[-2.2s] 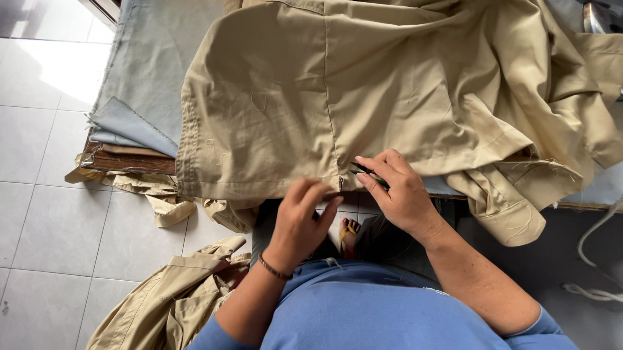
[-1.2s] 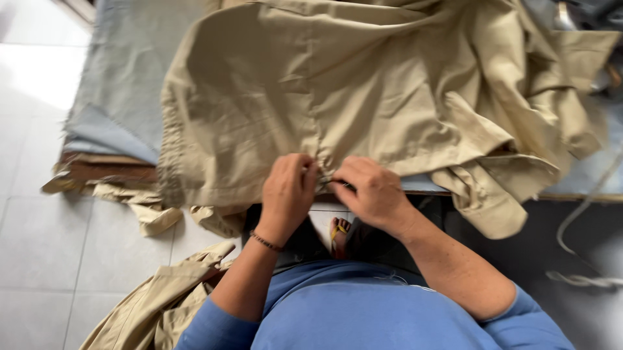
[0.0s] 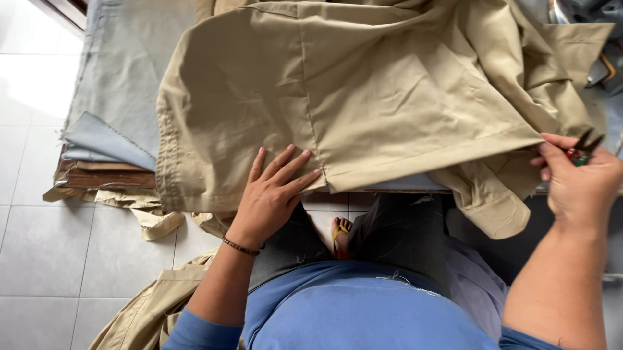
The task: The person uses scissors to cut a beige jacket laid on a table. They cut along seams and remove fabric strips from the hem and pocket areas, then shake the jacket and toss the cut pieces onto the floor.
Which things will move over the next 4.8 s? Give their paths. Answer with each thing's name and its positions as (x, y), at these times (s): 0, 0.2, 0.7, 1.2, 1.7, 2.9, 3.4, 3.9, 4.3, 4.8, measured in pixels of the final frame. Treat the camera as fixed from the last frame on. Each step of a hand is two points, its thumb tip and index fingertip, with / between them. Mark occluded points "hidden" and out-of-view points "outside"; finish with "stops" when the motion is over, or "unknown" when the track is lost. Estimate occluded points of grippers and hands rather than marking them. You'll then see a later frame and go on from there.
beige jacket: (375, 107) (360, 105) (367, 98) (402, 104) (407, 98) (378, 42) (336, 47) (321, 76) (317, 92) (323, 93)
small black thread snips: (582, 150) hidden hidden hidden (452, 237) hidden hidden hidden hidden (431, 144)
left hand: (302, 191)/(320, 172) (297, 188)/(314, 171) (355, 218)/(359, 193) (265, 146)/(232, 115) (157, 74)/(143, 81) outside outside (116, 73)/(100, 65) (155, 215)/(84, 216) (246, 187)/(201, 146)
right hand: (542, 139)/(547, 136) (582, 134)/(583, 129) (454, 157)/(437, 152) (526, 133)/(522, 131) (428, 236)/(420, 242) unknown

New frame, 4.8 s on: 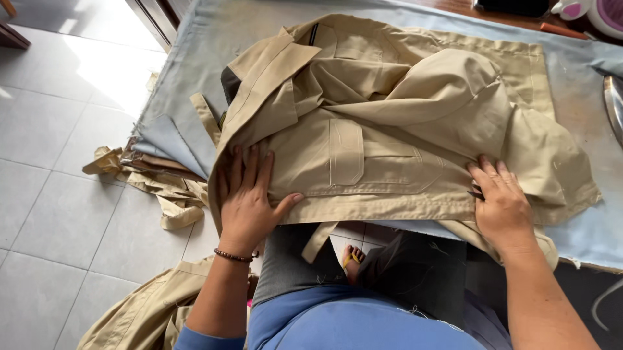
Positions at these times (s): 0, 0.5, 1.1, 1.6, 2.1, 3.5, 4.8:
small black thread snips: (476, 192) (393, 183) (414, 153) (352, 126) (347, 126) (356, 116) (350, 132)
left hand: (301, 196)/(270, 151) (343, 136)/(324, 114) (333, 114)/(329, 118) (325, 112)/(324, 119) (327, 111)/(325, 118) (336, 120)/(328, 107) (278, 89)/(276, 78)
right hand: (477, 194)/(471, 165) (397, 170)/(376, 151) (402, 147)/(401, 124) (343, 128)/(350, 117) (338, 123)/(346, 120) (349, 114)/(355, 112) (332, 129)/(344, 117)

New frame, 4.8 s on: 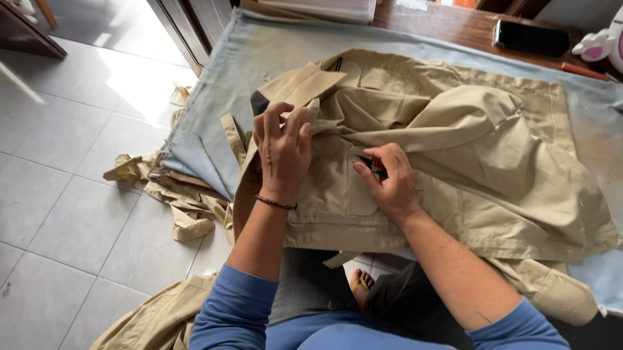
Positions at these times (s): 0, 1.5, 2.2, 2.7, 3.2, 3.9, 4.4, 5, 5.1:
beige jacket: (414, 154) (409, 160) (409, 160) (390, 164) (397, 162) (412, 158) stops
small black thread snips: (372, 165) (338, 120) (369, 170) (350, 210) (397, 251) (367, 194) (361, 191) (361, 199) (362, 200)
left hand: (305, 124)/(304, 114) (274, 104)/(285, 85) (310, 160)/(300, 156) (300, 223)/(280, 187) (354, 212)/(341, 209) (347, 200)/(344, 201) stops
right hand: (355, 163)/(366, 151) (317, 122)/(321, 111) (347, 168)/(351, 166) (344, 209)/(344, 202) (367, 254)/(369, 251) (367, 199)/(370, 188) (363, 192)/(365, 184) (366, 202)/(368, 195) (366, 204)/(367, 196)

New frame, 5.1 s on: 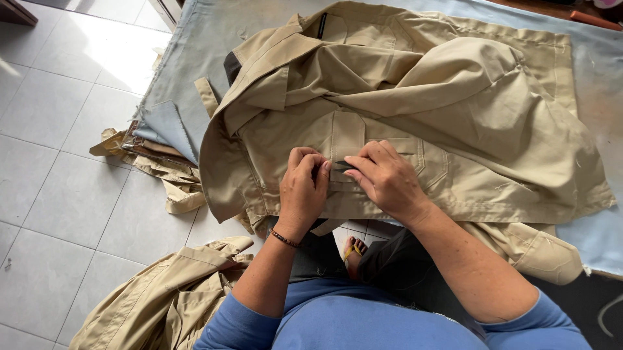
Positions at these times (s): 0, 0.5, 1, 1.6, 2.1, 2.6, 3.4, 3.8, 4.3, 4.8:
small black thread snips: (344, 164) (343, 169) (338, 172) (373, 168) (366, 177) (346, 182) (342, 180) (341, 179) (337, 180) (334, 185)
left hand: (329, 162)/(323, 166) (328, 162)/(322, 166) (323, 158)/(319, 163) (337, 182)/(333, 181) (330, 173)/(321, 173) (333, 185)/(328, 178) (328, 175)/(321, 175) (331, 176)/(322, 175) (328, 176)/(320, 176) (324, 175)/(318, 177)
right hand: (348, 168)/(350, 160) (348, 168)/(350, 167) (342, 170)/(346, 169) (362, 167)/(364, 155) (355, 177)/(358, 167) (348, 185)/(353, 179) (345, 182)/(351, 181) (345, 182)/(351, 180) (341, 183)/(348, 181) (337, 186)/(345, 183)

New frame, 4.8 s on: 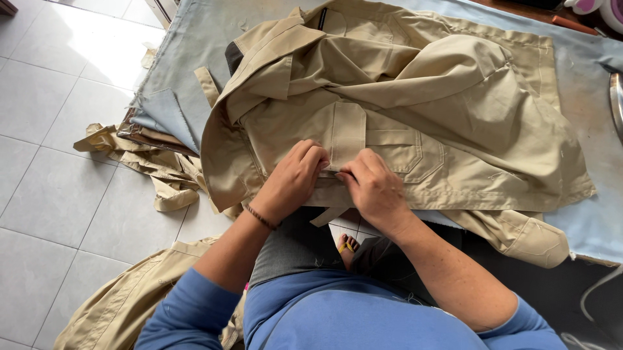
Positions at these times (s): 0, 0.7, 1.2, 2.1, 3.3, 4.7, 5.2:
beige jacket: (391, 114) (388, 117) (389, 116) (393, 117) (389, 118) (367, 122) (359, 125)
small black thread snips: (336, 173) (353, 187) (352, 192) (333, 177) (329, 178) (302, 181) (283, 198)
left hand: (328, 162)/(321, 164) (318, 177)/(319, 175) (319, 178)/(318, 178) (313, 180)/(311, 181) (326, 173)/(318, 176) (259, 198)/(266, 196) (240, 201)/(245, 199)
right hand: (339, 175)/(347, 171) (342, 177)/(343, 175) (339, 189)/(341, 189) (336, 179)/(339, 171) (332, 180)/(338, 178) (289, 179)/(283, 173) (274, 212)/(270, 186)

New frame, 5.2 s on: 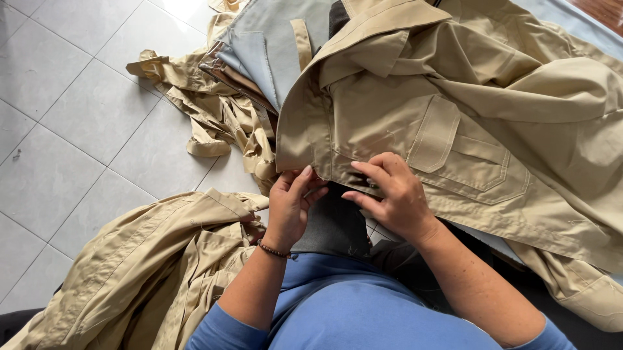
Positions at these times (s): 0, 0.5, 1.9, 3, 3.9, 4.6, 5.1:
beige jacket: (462, 126) (487, 127) (554, 140) (573, 139) (572, 142) (555, 140) (559, 141)
small black thread snips: (362, 179) (404, 182) (566, 194) (529, 193) (535, 214) (525, 217) (514, 210)
left hand: (308, 168)/(311, 168) (352, 173)/(367, 145) (482, 184)/(484, 183) (490, 197)/(492, 192) (495, 212)/(497, 207) (490, 198)/(498, 190) (493, 201)/(502, 192)
right hand: (347, 190)/(353, 162) (381, 177)/(376, 168) (567, 202)/(538, 174) (531, 198)/(531, 192) (503, 215)/(518, 197) (515, 210)/(507, 208) (508, 209)/(498, 209)

